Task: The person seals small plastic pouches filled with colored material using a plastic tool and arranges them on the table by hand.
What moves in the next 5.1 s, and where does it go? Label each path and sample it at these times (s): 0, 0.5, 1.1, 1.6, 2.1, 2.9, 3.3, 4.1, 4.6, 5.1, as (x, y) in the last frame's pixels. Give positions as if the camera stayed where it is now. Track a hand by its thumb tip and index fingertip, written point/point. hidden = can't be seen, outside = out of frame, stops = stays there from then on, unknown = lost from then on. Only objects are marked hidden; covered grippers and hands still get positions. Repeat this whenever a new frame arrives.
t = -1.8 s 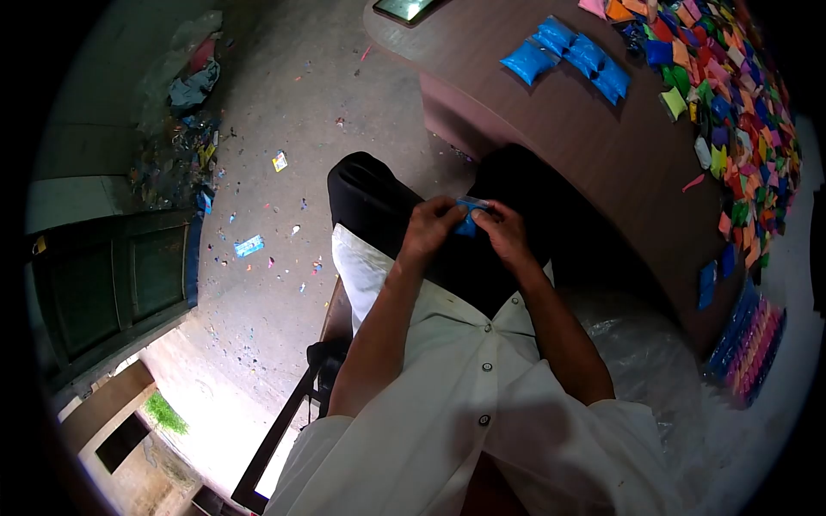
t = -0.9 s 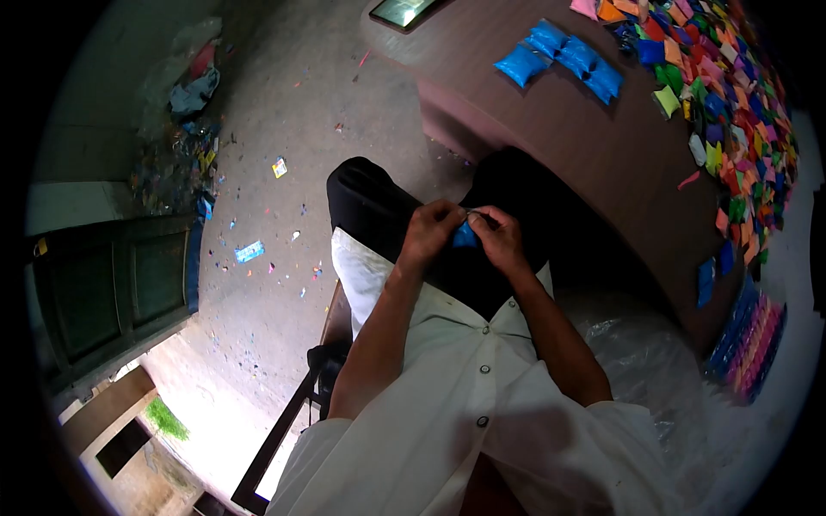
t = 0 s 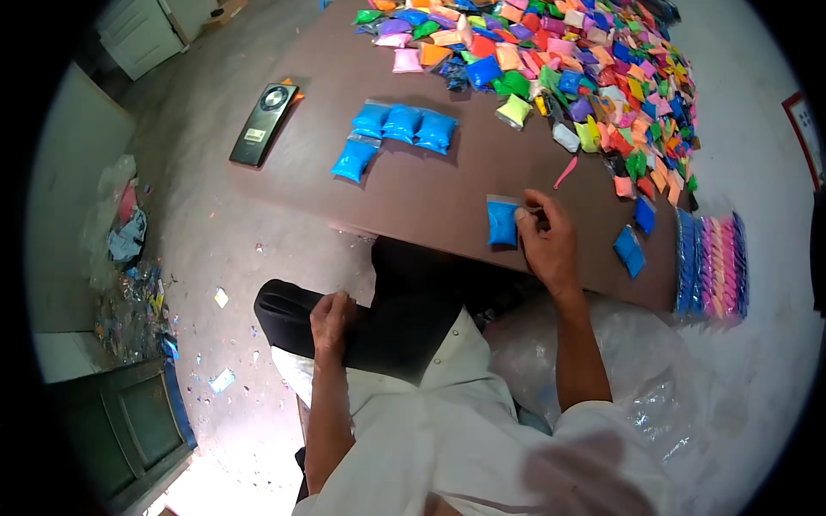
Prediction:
blue clay pouch: (502, 222) (502, 216) (502, 216) (502, 216) (501, 215) (479, 240) stops
pink plastic knife tool: (565, 172) (568, 184) (551, 239) (487, 252) (433, 238) (464, 221) (490, 237) (483, 214) (466, 214) (451, 221)
left hand: (342, 292)/(349, 299) (348, 293)/(352, 300) (408, 291)/(403, 293) (493, 281)/(492, 277) (428, 252)/(430, 247) (457, 222)/(445, 229) (483, 234)/(469, 237) (476, 209)/(464, 212) (460, 214)/(446, 218) (446, 223)/(432, 231)
right hand: (522, 213)/(527, 195) (539, 229)/(557, 202) (546, 279)/(547, 271) (491, 308)/(496, 305) (514, 246)/(516, 228) (498, 261)/(495, 248) stops

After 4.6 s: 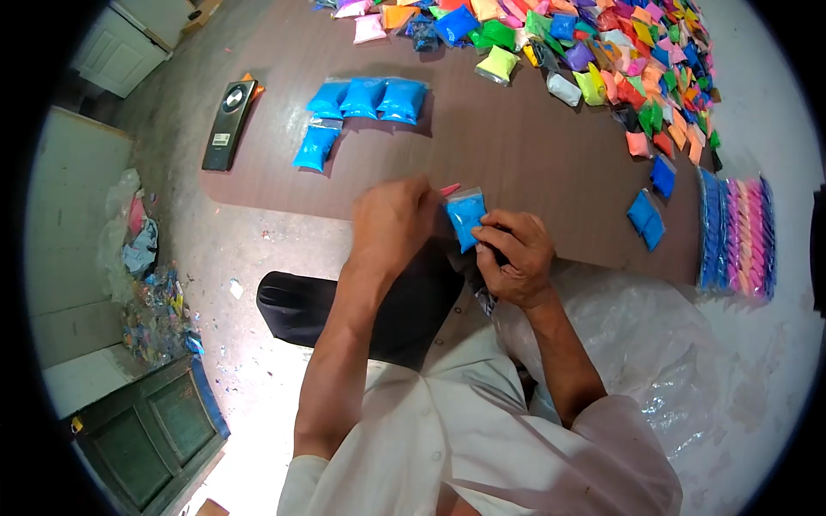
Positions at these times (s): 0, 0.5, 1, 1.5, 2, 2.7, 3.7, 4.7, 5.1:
blue clay pouch: (466, 218) (465, 218) (483, 209) (482, 208) (486, 207) (488, 211) (479, 208) (472, 210) (471, 210)
pink plastic knife tool: (448, 190) (427, 200) (448, 209) (469, 193) (489, 192) (495, 183) (467, 204) (446, 210) (448, 226)
left hand: (435, 193)/(420, 199) (418, 206)/(404, 216) (434, 220)/(431, 218) (453, 198)/(445, 202) (473, 190)/(461, 198) (475, 178)/(468, 182) (458, 212)/(445, 217) (438, 223)/(427, 230) (442, 231)/(429, 241)
right hand: (487, 243)/(480, 233) (480, 245)/(478, 230) (503, 221)/(509, 204) (497, 217)/(501, 206) (497, 218)/(501, 212) (499, 217)/(502, 209) (488, 222)/(496, 205) stops

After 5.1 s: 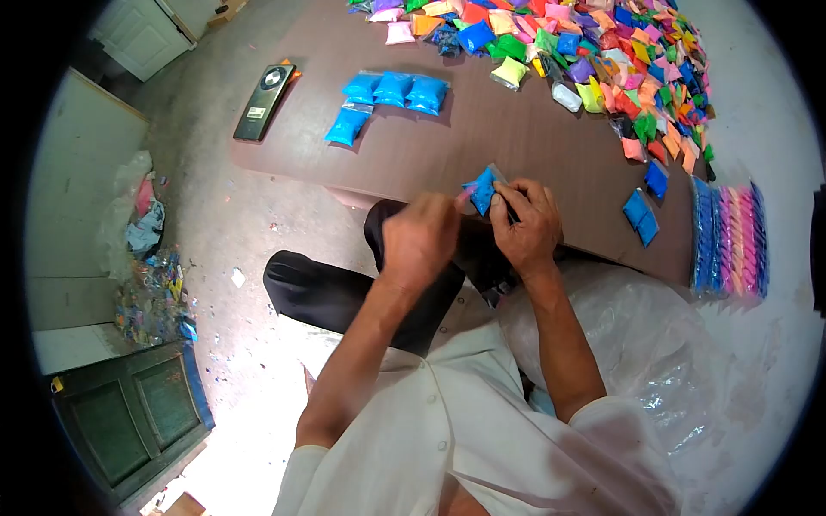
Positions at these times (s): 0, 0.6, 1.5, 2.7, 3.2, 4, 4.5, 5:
blue clay pouch: (483, 190) (484, 192) (473, 189) (407, 148) (376, 132) stops
pink plastic knife tool: (463, 197) (362, 208) (232, 228) (298, 180) (298, 179) (300, 181) (307, 182) (354, 196)
blue clay pouch: (636, 209) (636, 209) (636, 209) (636, 209) (636, 209) (636, 209) (624, 208) (482, 204)
left hand: (457, 201)/(445, 210) (357, 219)/(352, 224) (229, 241)/(242, 247) (294, 195)/(302, 201) (295, 192)/(301, 199) (296, 193)/(303, 202) (302, 194)/(309, 203) (344, 209)/(344, 213)
right hand: (498, 198)/(500, 186) (502, 205)/(507, 183) (457, 216)/(478, 171) (414, 168)/(410, 134) (383, 148)/(373, 120) (418, 159)/(414, 132) (610, 221)/(625, 208) (479, 236)/(487, 206)

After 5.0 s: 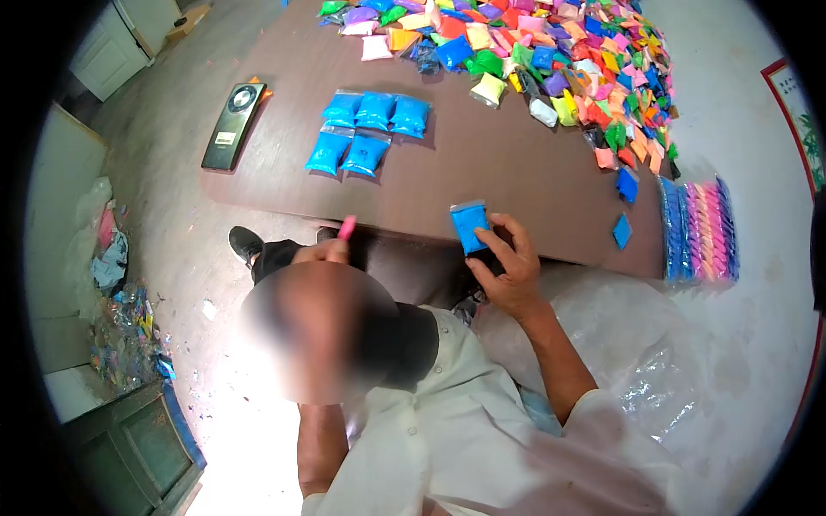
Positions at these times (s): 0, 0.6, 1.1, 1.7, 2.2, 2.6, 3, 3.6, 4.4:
pink plastic knife tool: (346, 230) (467, 213) (479, 208) (470, 198) (469, 205) (436, 212) (438, 218) (430, 183) (522, 241)
blue clay pouch: (470, 226) (470, 230) (472, 232) (466, 232) (469, 232) (466, 231) (468, 230) (562, 198) (563, 197)
left hand: (337, 245)/(336, 248) (453, 217)/(447, 219) (462, 210)/(457, 214) (455, 203)/(448, 208) (456, 213)/(452, 215) (427, 220)/(420, 225) (433, 227)/(423, 231) (426, 195)/(418, 194) (506, 236)/(495, 237)
right hand: (472, 260)/(480, 231) (483, 255)/(484, 243) (484, 254)/(485, 246) (482, 255)/(484, 248) (485, 254)/(485, 246) (482, 255)/(484, 248) (482, 254)/(485, 247) (566, 221)/(571, 212) (569, 217)/(573, 210)

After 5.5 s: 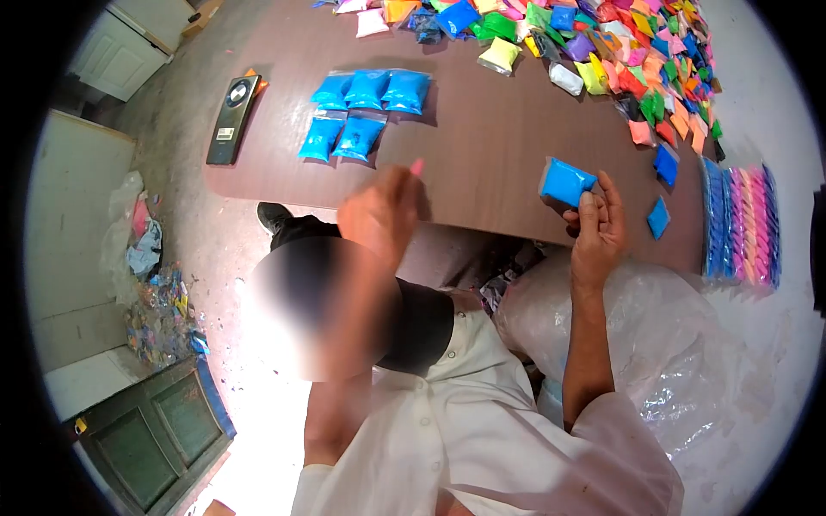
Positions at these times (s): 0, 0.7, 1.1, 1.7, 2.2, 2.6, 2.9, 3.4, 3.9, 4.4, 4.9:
pink plastic knife tool: (417, 169) (486, 201) (466, 186) (476, 201) (492, 202) (500, 183) (499, 182) (498, 186) (504, 188) (495, 178) (502, 187)
blue clay pouch: (567, 183) (540, 190) (532, 189) (491, 208) (493, 208) (494, 212) (493, 209) (493, 211) (494, 215) (490, 208) (494, 214)
left hand: (412, 179)/(408, 178) (482, 210)/(474, 215) (458, 197)/(452, 196) (467, 212)/(461, 204) (480, 207)/(475, 204) (482, 189)/(476, 192) (480, 190)/(479, 186) (481, 197)/(475, 194) (484, 201)/(483, 193) (477, 196)/(480, 185) (483, 203)/(484, 193)
right hand: (587, 197)/(597, 175) (560, 202)/(564, 190) (544, 200)/(550, 187) (504, 225)/(506, 207) stops

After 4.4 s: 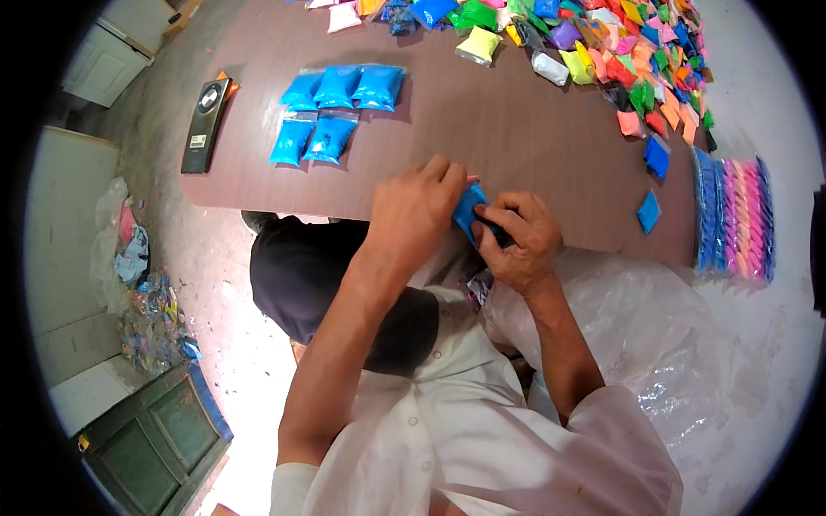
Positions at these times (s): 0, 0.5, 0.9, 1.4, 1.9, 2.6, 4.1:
pink plastic knife tool: (472, 178) (481, 187) (485, 189) (488, 186) (482, 182) (428, 189) (518, 249)
blue clay pouch: (469, 209) (473, 215) (474, 215) (477, 216) (473, 214) (471, 213) (546, 200)
left hand: (454, 197)/(457, 185) (461, 204)/(462, 194) (457, 208)/(465, 193) (464, 202)/(470, 189) (461, 197)/(460, 188) (420, 199)/(414, 204) (507, 248)/(494, 246)
right hand: (481, 228)/(485, 211) (481, 229)/(485, 213) (484, 228)/(486, 210) (483, 226)/(487, 210) (481, 228)/(485, 212) (475, 224)/(482, 198) (558, 202)/(563, 188)

